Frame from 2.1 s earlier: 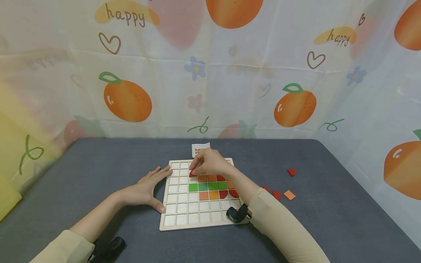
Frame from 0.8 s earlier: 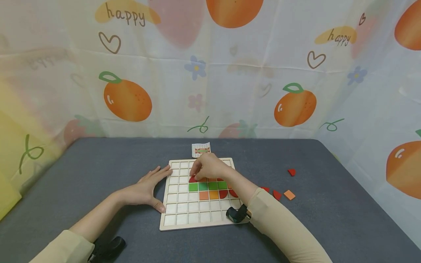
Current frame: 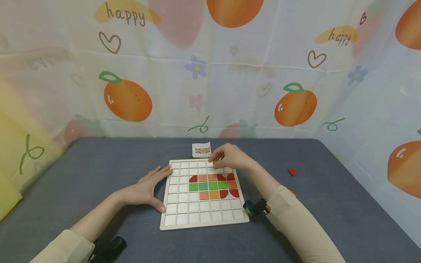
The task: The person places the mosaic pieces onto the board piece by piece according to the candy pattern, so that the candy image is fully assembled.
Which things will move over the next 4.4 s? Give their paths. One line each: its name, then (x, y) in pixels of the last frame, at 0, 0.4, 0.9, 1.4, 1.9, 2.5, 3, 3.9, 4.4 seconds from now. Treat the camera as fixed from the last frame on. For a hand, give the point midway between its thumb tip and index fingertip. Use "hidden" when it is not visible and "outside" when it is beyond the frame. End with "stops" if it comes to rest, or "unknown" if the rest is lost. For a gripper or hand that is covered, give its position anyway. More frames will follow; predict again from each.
red quarter-circle tile: (292, 172) (292, 172) (292, 172) (292, 172) (292, 171) (293, 170) (293, 167) (246, 168) (223, 171)
right hand: (207, 164) (220, 164) (248, 162) (275, 163) (285, 171) (286, 172) (286, 169) (241, 169) (220, 171)

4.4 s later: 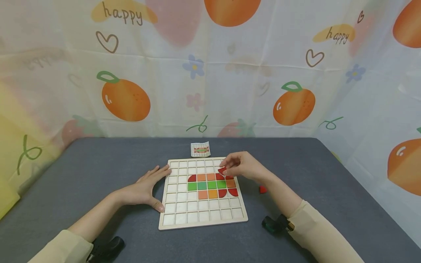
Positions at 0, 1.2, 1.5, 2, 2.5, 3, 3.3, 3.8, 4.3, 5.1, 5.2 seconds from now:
red quarter-circle tile: (222, 170) (192, 194) stops
right hand: (218, 170) (187, 190) (187, 192) (188, 193) (191, 183) (209, 171) (222, 168) (253, 171) (275, 182) (283, 193) (283, 193)

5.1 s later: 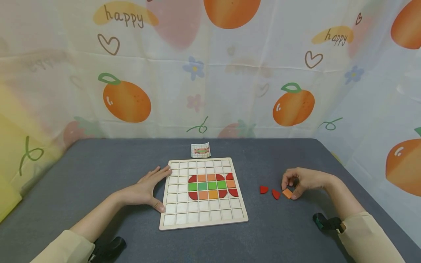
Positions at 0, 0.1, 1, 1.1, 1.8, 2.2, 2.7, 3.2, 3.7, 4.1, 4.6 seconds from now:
orange square tile: (287, 194) (287, 193) (282, 178) (279, 176) (250, 173) (226, 171) (201, 172) (182, 175) (182, 185) stops
right hand: (283, 193) (283, 194) (275, 176) (272, 173) (243, 170) (219, 170) (196, 170) (179, 173) (179, 182) (178, 184) (180, 176)

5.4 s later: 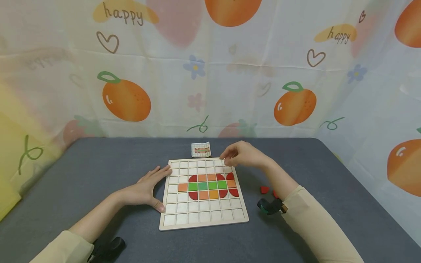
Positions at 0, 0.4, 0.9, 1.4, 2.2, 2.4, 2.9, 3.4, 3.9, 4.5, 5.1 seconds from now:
red quarter-circle tile: (264, 190) (264, 190) (264, 190) (264, 190) (264, 186) (263, 186) (260, 182) (251, 177) (233, 170) (212, 165) (191, 164)
right hand: (219, 161) (239, 168) (257, 181) (259, 188) (260, 186) (260, 185) (257, 182) (246, 176) (227, 171) (207, 165) (187, 163)

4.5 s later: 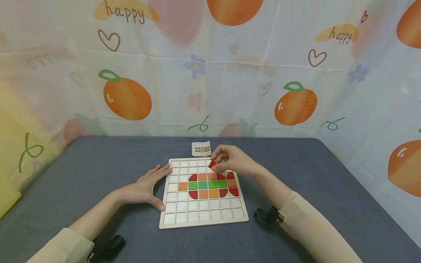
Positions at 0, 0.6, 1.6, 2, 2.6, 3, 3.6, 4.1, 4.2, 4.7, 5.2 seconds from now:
red quarter-circle tile: (212, 164) (191, 163) (183, 176) stops
right hand: (207, 165) (188, 162) (179, 174) (178, 176) (188, 164) (217, 163) (249, 172) (268, 185) (270, 187) (273, 192) (273, 193)

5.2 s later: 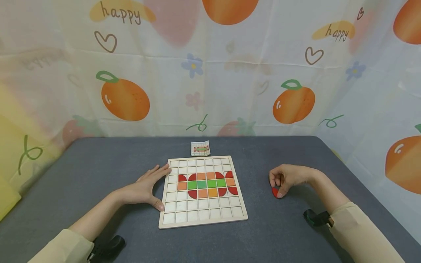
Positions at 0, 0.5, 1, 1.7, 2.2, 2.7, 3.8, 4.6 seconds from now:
red quarter-circle tile: (276, 192) (275, 188) (265, 182) (246, 179) (231, 174) (220, 173) (183, 193) (181, 195)
right hand: (272, 191) (272, 187) (259, 182) (239, 179) (228, 176) (215, 172) (180, 190) (177, 192)

